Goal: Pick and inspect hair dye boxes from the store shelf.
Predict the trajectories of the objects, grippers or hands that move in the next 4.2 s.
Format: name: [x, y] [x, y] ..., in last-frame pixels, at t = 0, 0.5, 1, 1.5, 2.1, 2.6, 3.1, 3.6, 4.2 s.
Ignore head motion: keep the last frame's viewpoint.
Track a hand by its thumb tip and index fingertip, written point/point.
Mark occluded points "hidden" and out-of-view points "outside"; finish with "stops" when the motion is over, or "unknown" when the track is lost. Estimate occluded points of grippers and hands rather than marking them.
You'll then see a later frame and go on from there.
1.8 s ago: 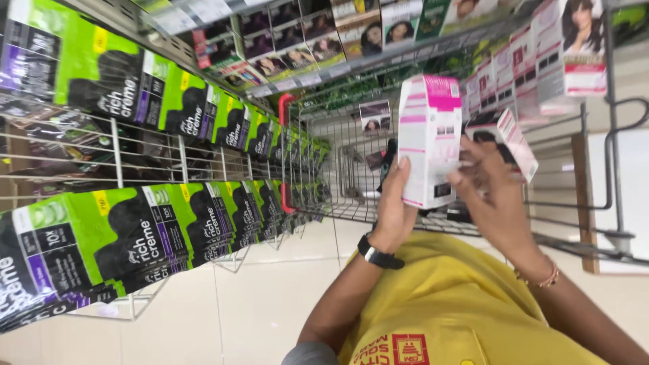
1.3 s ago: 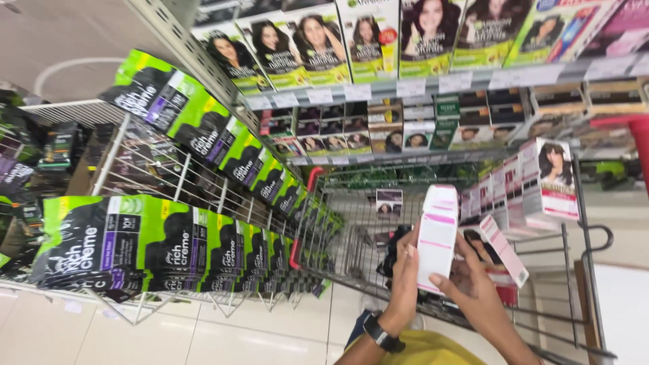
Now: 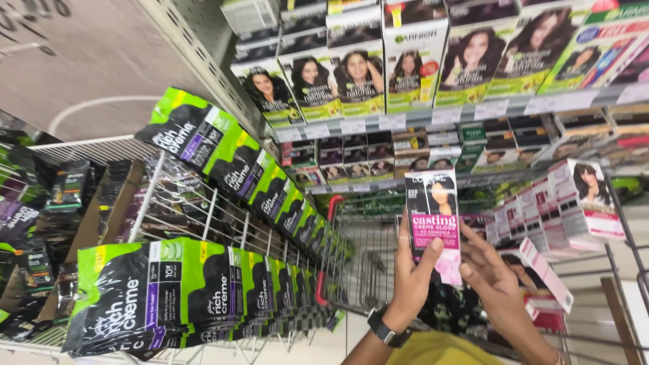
slim pink Casting hair dye box: [433, 225] [415, 237] [424, 246] [428, 246] [433, 248] [416, 247] [443, 248] [414, 276] [390, 268]
left hand: [437, 242]/[411, 207] [390, 248]/[418, 238] [397, 261]/[403, 239] [400, 263]/[405, 240] [414, 266]/[436, 253] [422, 270]/[404, 247] [432, 251]/[421, 223] [414, 285]/[396, 267] [393, 285]/[389, 284]
right hand: [460, 268]/[462, 229] [440, 288]/[464, 241] [432, 317]/[460, 256] [434, 317]/[462, 260] [457, 317]/[473, 269] [444, 309]/[445, 280] unknown

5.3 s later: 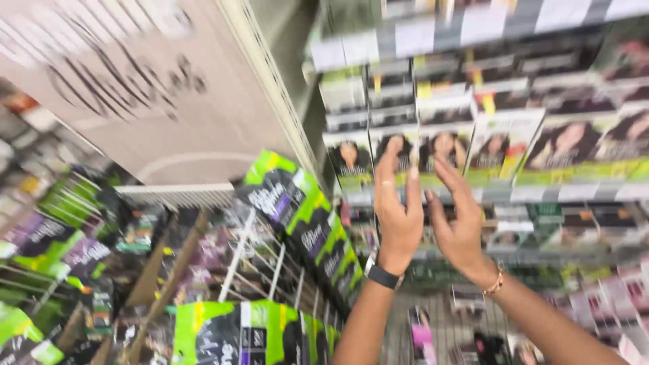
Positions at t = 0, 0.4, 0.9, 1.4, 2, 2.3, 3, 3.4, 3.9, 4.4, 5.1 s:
large Casting hair dye box with orange corner: [408, 25] [408, 25] outside outside [451, 188] [469, 226] [475, 244] [521, 252] [550, 253] [539, 275] [530, 298]
left hand: [412, 172]/[394, 144] outside outside outside [398, 205]/[423, 189] [418, 244]/[442, 227] [421, 260]/[451, 242] [461, 250]/[493, 233] [495, 255]/[523, 247] [515, 300]/[523, 271] [538, 312]/[493, 269]
right hand: [429, 194]/[436, 163] [394, 6]/outside [390, 30]/[395, 0] [399, 11]/outside [461, 264]/[490, 218] [486, 307]/[522, 266] [492, 322]/[529, 286] [516, 347]/[592, 284] [550, 335]/[647, 280] [640, 325]/[569, 286] [557, 341]/[557, 308]

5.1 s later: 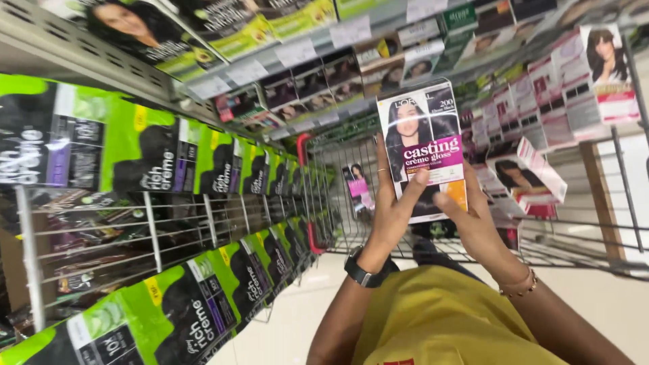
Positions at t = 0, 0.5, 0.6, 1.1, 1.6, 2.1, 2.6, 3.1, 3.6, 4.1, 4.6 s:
large Casting hair dye box with orange corner: [423, 152] [523, 127] [574, 105] [617, 67] outside outside stops
left hand: [424, 173]/[384, 135] [532, 156]/[494, 107] [575, 136]/[543, 96] [638, 73]/[615, 50] outside outside unknown
right hand: [444, 192]/[447, 155] [539, 165]/[545, 145] [592, 144]/[593, 128] [639, 107]/outside outside outside unknown

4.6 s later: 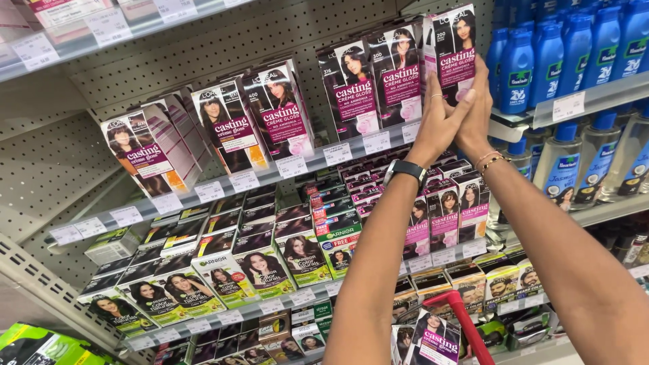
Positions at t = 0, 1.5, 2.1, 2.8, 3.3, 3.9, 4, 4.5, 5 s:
slim pink Casting hair dye box: [453, 59] [254, 297] [134, 301] [71, 268] [91, 167] [101, 159] [100, 155] [96, 166] [96, 166]
left hand: [471, 95]/[431, 72] [245, 330]/[278, 305] [139, 331]/[137, 300] [95, 302]/[88, 275] [116, 181]/[90, 168] [135, 182]/[114, 176] [133, 180]/[113, 174] [119, 203]/[103, 183] [293, 157]/[277, 135]
right hand: [438, 95]/[476, 53] outside/[296, 296] [153, 360]/[169, 300] [110, 303]/[115, 263] [107, 192]/[81, 159] [122, 194]/[102, 174] [126, 195]/[105, 174] [130, 202]/[102, 179] [291, 149]/[276, 124]

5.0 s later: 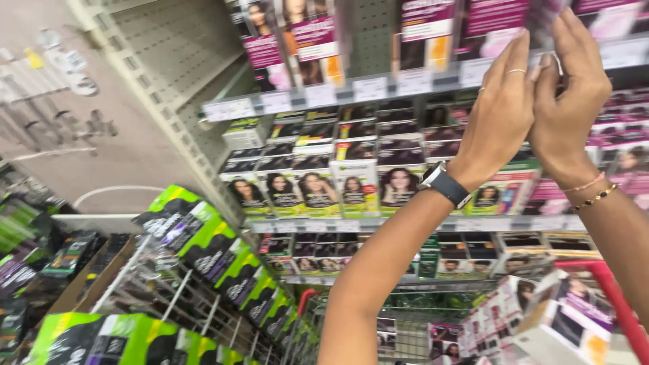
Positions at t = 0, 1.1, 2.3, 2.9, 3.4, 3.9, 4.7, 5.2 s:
slim pink Casting hair dye box: hidden outside outside [410, 190] [323, 195] [287, 146] [262, 19] [276, 22]
left hand: [534, 73]/[521, 37] outside outside [386, 214]/[403, 195] [306, 225]/[324, 204] [283, 175]/[268, 144] [272, 50]/[248, 28] [286, 52]/[263, 40]
right hand: [549, 60]/[553, 19] outside outside [429, 266]/[468, 207] [342, 264]/[360, 210] [321, 178]/[317, 162] [266, 71]/[278, 28] [277, 74]/[283, 31]

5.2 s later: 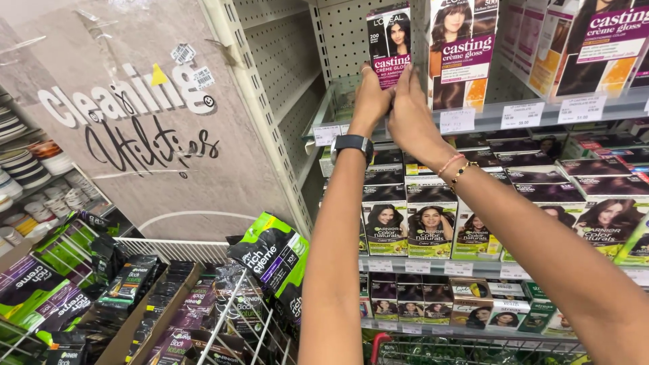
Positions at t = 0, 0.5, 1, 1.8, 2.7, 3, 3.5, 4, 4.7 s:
left hand: [398, 83]/[374, 70] [394, 72]/[372, 47] [638, 80]/[629, 41] outside outside outside outside outside outside
right hand: [398, 106]/[414, 62] [426, 97]/[423, 61] [644, 69]/outside outside outside outside outside outside outside/[648, 237]

